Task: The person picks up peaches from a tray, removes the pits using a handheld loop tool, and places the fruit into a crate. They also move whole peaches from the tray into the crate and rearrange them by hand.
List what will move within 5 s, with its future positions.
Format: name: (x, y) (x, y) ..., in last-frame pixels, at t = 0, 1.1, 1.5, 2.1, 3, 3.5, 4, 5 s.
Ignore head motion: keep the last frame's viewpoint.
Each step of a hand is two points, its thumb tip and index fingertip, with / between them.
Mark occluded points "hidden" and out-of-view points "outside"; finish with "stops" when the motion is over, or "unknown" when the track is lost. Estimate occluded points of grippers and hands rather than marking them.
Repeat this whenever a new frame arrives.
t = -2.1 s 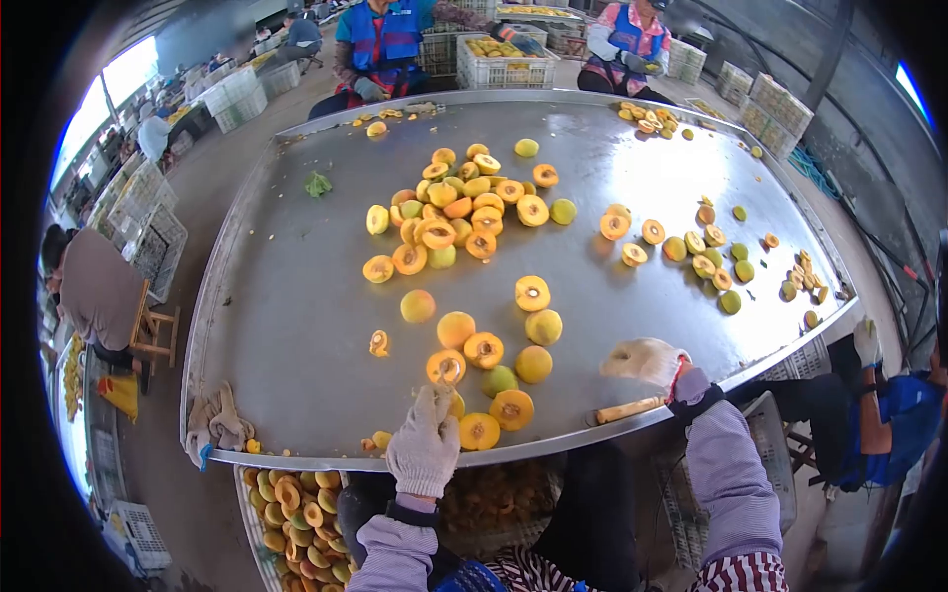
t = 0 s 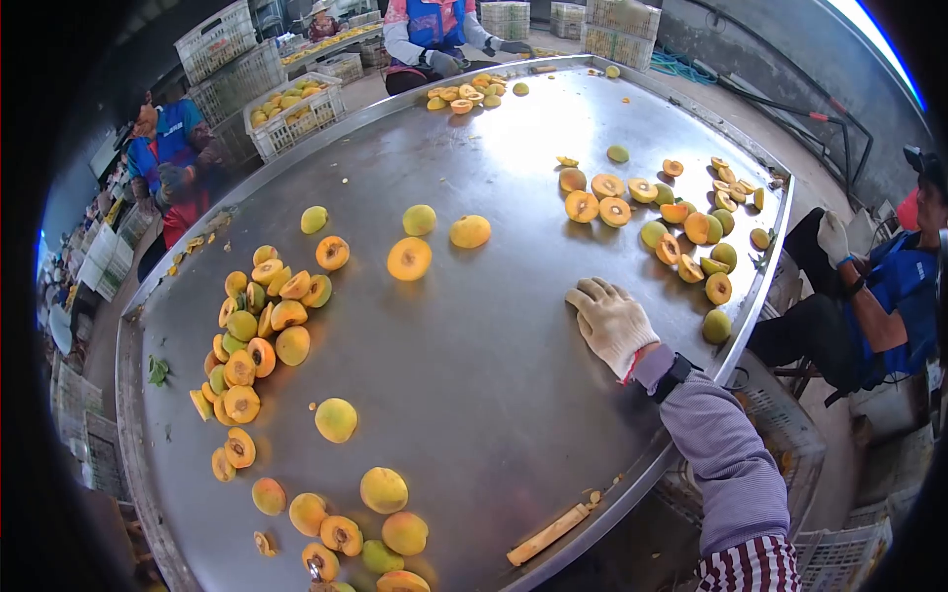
metal loop pitting tool: hidden (302, 581) (283, 588) (282, 583) hidden hidden hidden hidden
orange peach half: (320, 562) (320, 562) (320, 562) (320, 562) hidden hidden outside outside
yellow-green peach half: (336, 420) (330, 429) (325, 572) stops
left hand: outside/(310, 587) outside outside outside unknown
right hand: (581, 316)/(574, 303) (313, 454)/(308, 413) (272, 556)/(273, 537) (298, 582)/(293, 564) unknown

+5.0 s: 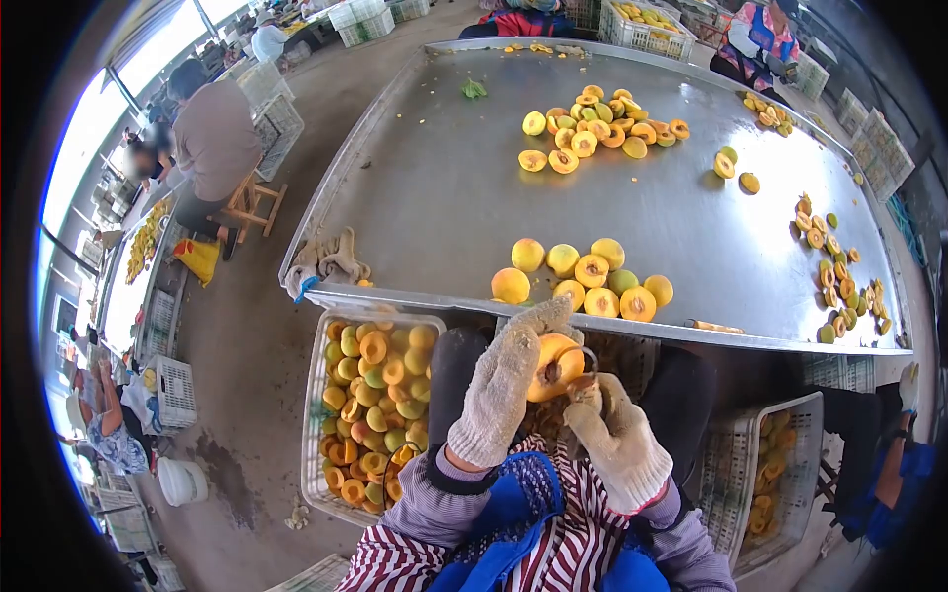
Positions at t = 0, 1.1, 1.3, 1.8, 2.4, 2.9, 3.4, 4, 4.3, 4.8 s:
metal loop pitting tool: (584, 376) (600, 387) (611, 376) (576, 394) (596, 412) (616, 405) (620, 421) (624, 417) (624, 431) (621, 434)
orange peach half: (551, 366) (567, 383) (546, 378) (542, 379) (566, 388) (559, 394) (582, 407) (564, 398) (583, 422) (580, 413)
left hand: (523, 330)/(560, 311) (569, 346)/(594, 326) (572, 366)/(578, 338) (547, 347)/(564, 314) (584, 358)/(596, 325) (599, 346)/(616, 326) (637, 352)/(647, 371) (625, 387)/(632, 343) (640, 371)/(646, 383) (679, 401)/(667, 383)
right hand: (572, 410)/(577, 387) (600, 405)/(588, 418) (604, 408)/(601, 398) (564, 425)/(584, 400) (568, 432)/(568, 423) (596, 432)/(594, 436) (601, 444)/(605, 464) (612, 437)/(618, 465) (608, 453)/(614, 479) (642, 450)/(632, 475)

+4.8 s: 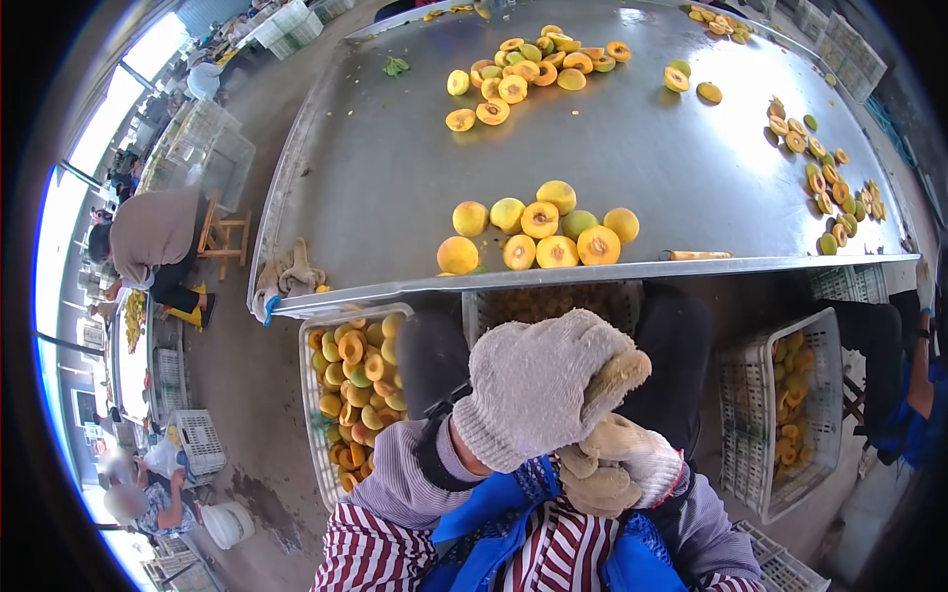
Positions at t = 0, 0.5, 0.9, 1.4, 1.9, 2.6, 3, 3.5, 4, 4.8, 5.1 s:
metal loop pitting tool: (565, 415) (559, 421) (561, 369) (530, 361) (527, 349) (538, 370) (580, 335) (542, 368) (555, 383) (584, 415) (546, 464)
orange peach half: (561, 374) (542, 365) hidden hidden hidden hidden hidden hidden hidden hidden hidden
orange-skinned peach half: (456, 255) (456, 255) (456, 255) (454, 258) (438, 273) (516, 338) (494, 340) (508, 350) (545, 355) (572, 386) (576, 388)
left hand: (630, 368)/(616, 344) (512, 284)/(573, 317) (378, 337)/(370, 329) (470, 244)/(451, 224) (436, 256)/(454, 234) (501, 308)/(529, 279) (493, 335)/(503, 297) (476, 345)/(500, 290) (563, 368)/(555, 295) (579, 398)/(611, 332) (558, 326)/(623, 330)
right hand: (588, 435)/(584, 463) (576, 449)/(564, 468) (564, 411)/(564, 430) (522, 385)/(535, 413) (505, 386)/(528, 374) (509, 402)/(523, 383) (543, 375)/(554, 369) (516, 405)/(533, 384) (540, 407)/(550, 428) (598, 450)/(589, 481) (539, 508)/(542, 512)

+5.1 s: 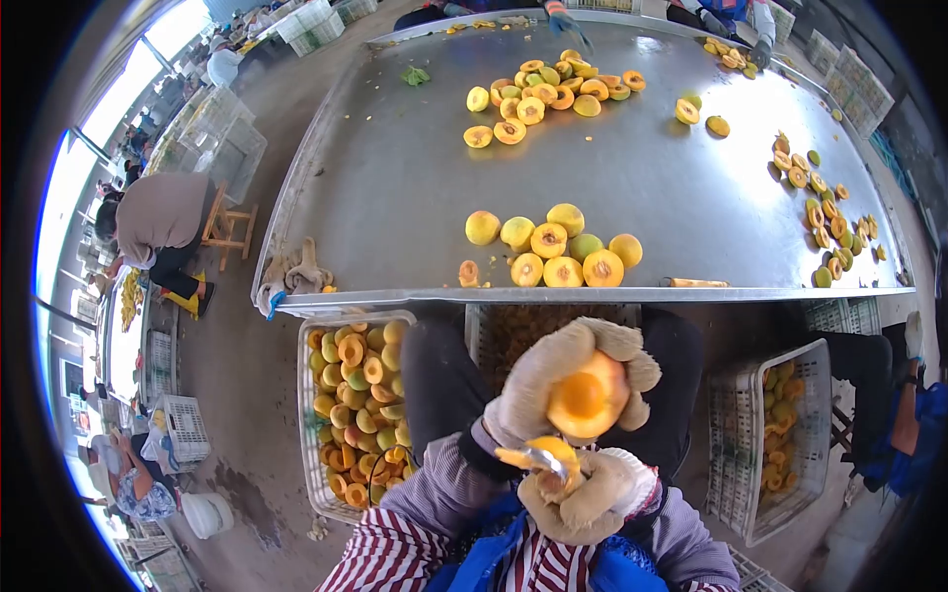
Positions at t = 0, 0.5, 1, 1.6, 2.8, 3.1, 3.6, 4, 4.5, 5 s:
metal loop pitting tool: (550, 468) (596, 371) (564, 367) (542, 365) (584, 350) (597, 345) (598, 324) (613, 299) (604, 320) (568, 378)
blushed yellow peach half: (481, 226) (481, 226) (484, 230) (513, 290) (542, 329) (531, 351) (543, 346) (567, 315) (555, 332) (511, 351)
left hand: (573, 338)/(630, 345) (391, 359)/(374, 336) (492, 246)/(498, 223) (521, 309)/(505, 261) (525, 348)/(533, 297) (529, 376)/(498, 320) (550, 379)/(544, 329) (583, 336)/(575, 293) (568, 347)/(558, 308) (465, 328)/(513, 303)
right hand: (543, 508)/(544, 514) (591, 409)/(593, 430) (554, 403)/(560, 414) (524, 387)/(534, 390) (534, 388)/(532, 360) (543, 383)/(538, 338) (551, 357)/(552, 323) (582, 324)/(571, 306) (560, 348)/(564, 324) (537, 416)/(553, 403)

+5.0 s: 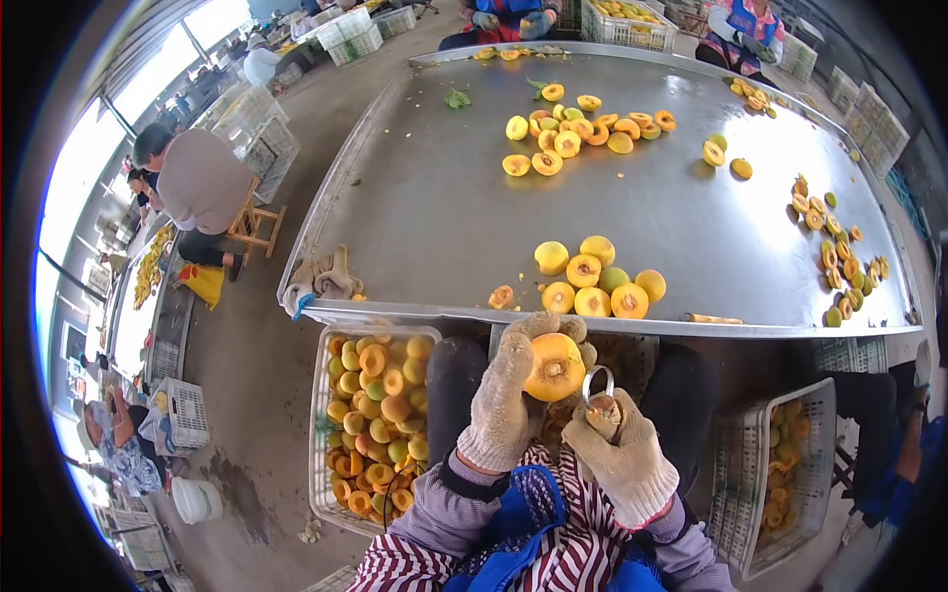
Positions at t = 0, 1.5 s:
metal loop pitting tool: (598, 397) (610, 423)
left hand: (515, 341)/(556, 323) (605, 365)/(613, 344)
right hand: (568, 429)/(581, 419) (575, 441)/(575, 448)

